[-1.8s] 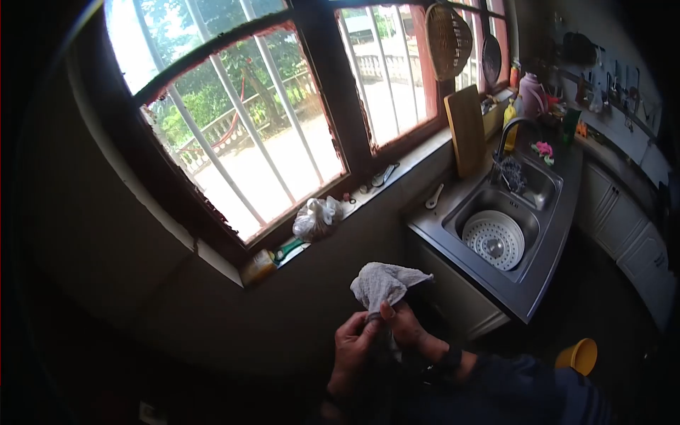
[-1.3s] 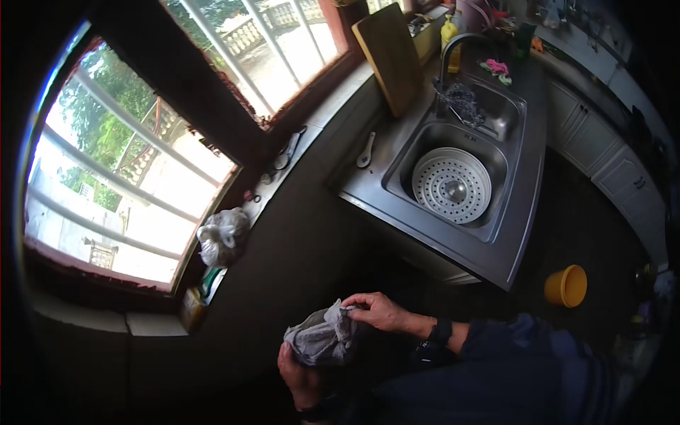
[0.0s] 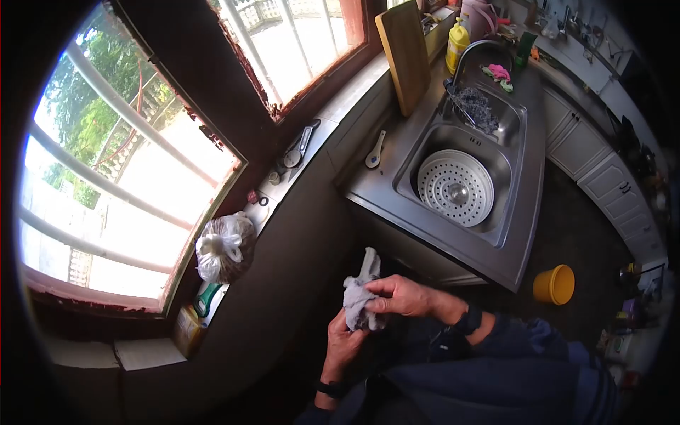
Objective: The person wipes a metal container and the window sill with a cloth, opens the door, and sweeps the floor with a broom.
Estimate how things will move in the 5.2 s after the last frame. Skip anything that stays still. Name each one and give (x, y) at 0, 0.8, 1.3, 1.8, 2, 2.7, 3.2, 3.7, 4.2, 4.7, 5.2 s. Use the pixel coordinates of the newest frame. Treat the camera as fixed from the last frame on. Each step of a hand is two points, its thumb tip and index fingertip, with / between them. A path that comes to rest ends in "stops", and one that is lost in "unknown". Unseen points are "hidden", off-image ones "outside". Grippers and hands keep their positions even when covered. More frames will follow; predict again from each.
light grey cloth: (361, 297) (328, 196) (401, 136) (357, 209) (352, 223) (365, 212) (406, 126) (373, 178) (388, 145) (377, 186) (376, 184)
white ceramic spoon with blue flower: (376, 151) (373, 156) (459, 168) (447, 178) (420, 200) (442, 189) (456, 184) (462, 171) (491, 187) (484, 194) (469, 183)
left hand: (371, 324)/(366, 303) (334, 194)/(328, 181) (410, 144)/(407, 134) (356, 221)/(354, 212) (353, 229)/(354, 225) (366, 206)/(364, 201) (406, 137)/(406, 126) (373, 192)/(373, 176) (388, 146)/(390, 132) (386, 196)/(382, 176) (374, 196)/(375, 181)
right hand: (368, 305)/(354, 295) (375, 141)/(380, 145) (469, 156)/(467, 161) (458, 172)/(458, 174) (430, 192)/(432, 194) (453, 182)/(455, 186) (470, 175)/(468, 180) (475, 164)/(472, 168) (501, 186)/(500, 187) (496, 193)/(495, 188) (481, 179)/(481, 181)

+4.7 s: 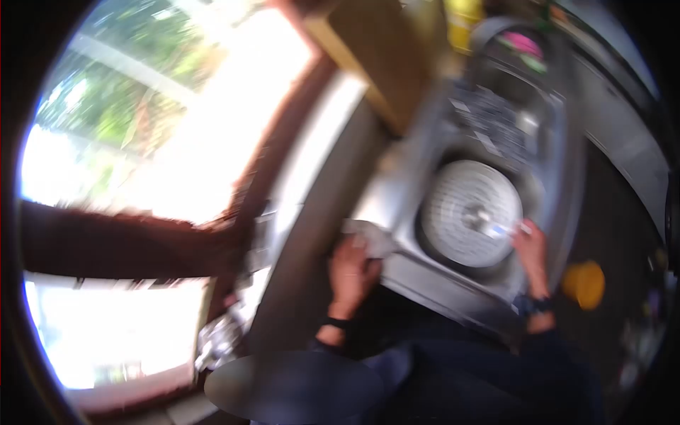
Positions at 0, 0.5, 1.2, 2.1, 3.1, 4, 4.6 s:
light grey cloth: (369, 238) (366, 238) (364, 235) (373, 221) stops
white ceramic spoon with blue flower: (503, 229) (481, 230) (534, 287) (559, 274) (556, 264) (567, 281) (556, 279)
perforated metal steamer tray: (472, 214) (472, 214) (472, 214) (467, 210) (474, 208) (529, 214) (537, 237)
left hand: (375, 262)/(368, 240) (363, 261)/(362, 243) (362, 237)/(356, 213) (477, 222)/(463, 205) (437, 211)/(425, 212) (496, 230)/(507, 208) (489, 278)/(506, 259)
right hand: (517, 229)/(517, 222) (497, 225)/(497, 226) (551, 289)/(546, 287) (572, 269)/(566, 269) (573, 258)/(565, 260) (581, 272)/(574, 273) (571, 272)/(566, 273)

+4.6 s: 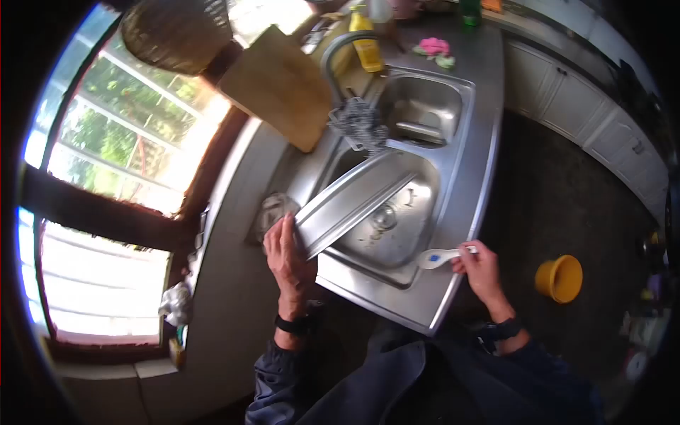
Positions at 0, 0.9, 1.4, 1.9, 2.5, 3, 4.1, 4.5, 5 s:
white ceramic spoon with blue flower: (442, 256) (446, 247) (437, 251) (433, 253) (437, 252) (441, 251) (406, 258) (414, 245) (316, 180)
perforated metal steamer tray: (353, 202) (139, 211) (85, 225) (89, 222) (88, 224) (94, 217) (105, 219) stops
left hand: (311, 238)/(295, 214) (135, 276)/(130, 263) (90, 280)/(88, 275) (93, 279)/(91, 273) (90, 281)/(88, 272) (112, 284)/(109, 281) (411, 264)/(419, 264) (418, 258)/(428, 261) (313, 197)/(320, 202)
right hand: (460, 248)/(458, 250) (464, 248)/(464, 248) (452, 255)/(453, 253) (448, 257)/(450, 255) (453, 257)/(453, 255) (459, 252)/(458, 252) (424, 275)/(419, 273) (420, 270)/(417, 276) (480, 215)/(474, 218)

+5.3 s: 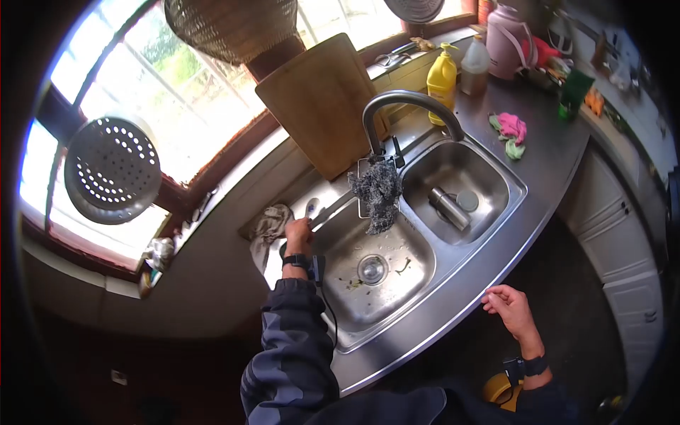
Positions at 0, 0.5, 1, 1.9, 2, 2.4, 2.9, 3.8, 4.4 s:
white ceramic spoon with blue flower: (310, 210) (317, 192) stops
stainless steel thermos: (449, 208) (449, 208) (444, 204) (452, 188) (450, 190) (456, 191) (469, 186) (475, 178) (462, 175)
left hand: (305, 216)/(307, 219) (302, 203)/(295, 206) (424, 268)/(420, 264) (450, 186)/(434, 188) (461, 189)/(449, 190) (471, 197)/(451, 191) (479, 195)/(455, 183) (450, 190)/(437, 189) (479, 193)/(448, 185)
right hand: (490, 296)/(485, 292) (460, 212)/(466, 205) (442, 211)/(444, 198) (458, 205)/(454, 174) (458, 206)/(454, 174) (478, 203)/(465, 178) (481, 193)/(463, 168) (476, 183)/(464, 166) (467, 178)/(452, 159)

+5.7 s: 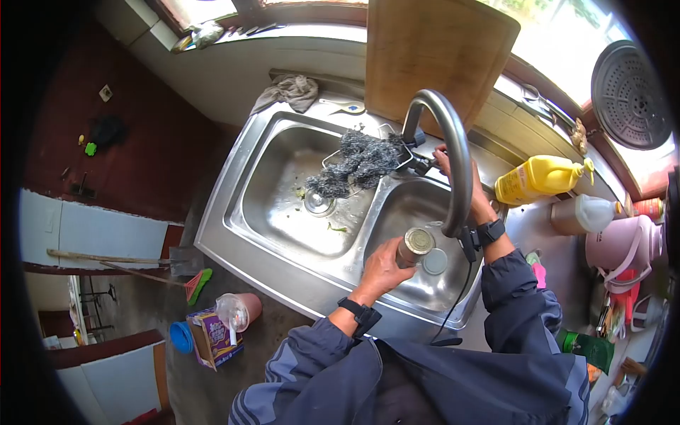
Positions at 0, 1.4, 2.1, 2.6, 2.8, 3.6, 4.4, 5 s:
light grey cloth: (289, 92) (289, 92) (295, 92) (201, 113) (182, 197) (181, 329) (145, 318) (133, 270)
stainless steel thermos: (412, 250) (374, 240) (360, 253) (286, 224) (237, 243) (188, 345) (153, 346) (136, 283)
left hand: (414, 268)/(405, 238) (371, 260)/(369, 236) (294, 92)/(277, 74) (164, 128)/(174, 114) (147, 232)/(150, 200) (162, 354)/(162, 337) (134, 339)/(130, 325) (123, 279)/(129, 269)
right hand: (439, 154)/(438, 150) (468, 239)/(463, 234) (335, 258)/(360, 245) (267, 243)/(288, 211) (230, 268)/(235, 231) (197, 360)/(182, 338) (146, 352)/(150, 341) (127, 285)/(144, 278)

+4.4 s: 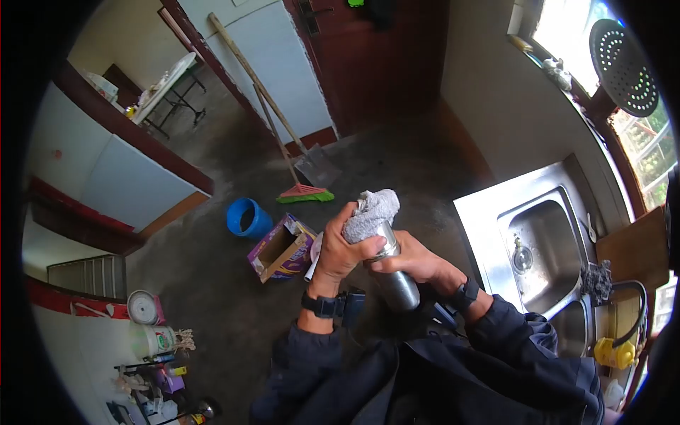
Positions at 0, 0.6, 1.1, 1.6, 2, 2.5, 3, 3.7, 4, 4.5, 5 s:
light grey cloth: (371, 215) (393, 136) (384, 81) (361, 79) (399, 53) (423, 44) (451, 51) (446, 25) (450, 28) (447, 30) (443, 42)
stainless steel thermos: (390, 268) (422, 180) (407, 125) (383, 87) (414, 66) (444, 51) (468, 55) (462, 38) (465, 43) (474, 47) (464, 50)
left hand: (381, 238)/(378, 211) (404, 154)/(400, 149) (388, 87)/(391, 83) (382, 92)/(378, 85) (416, 72)/(403, 60) (437, 62)/(430, 50) (454, 72)/(455, 58) (452, 39)/(455, 37) (453, 44)/(460, 39) (447, 44)/(452, 37) (447, 40)/(456, 50)
right hand: (375, 266)/(366, 249) (425, 173)/(420, 182) (407, 124)/(411, 126) (395, 79)/(388, 84) (412, 58)/(416, 63) (445, 48)/(441, 49) (474, 46)/(474, 53) (461, 30)/(468, 38) (464, 37)/(469, 45) (492, 46)/(488, 48) (484, 46)/(478, 49)

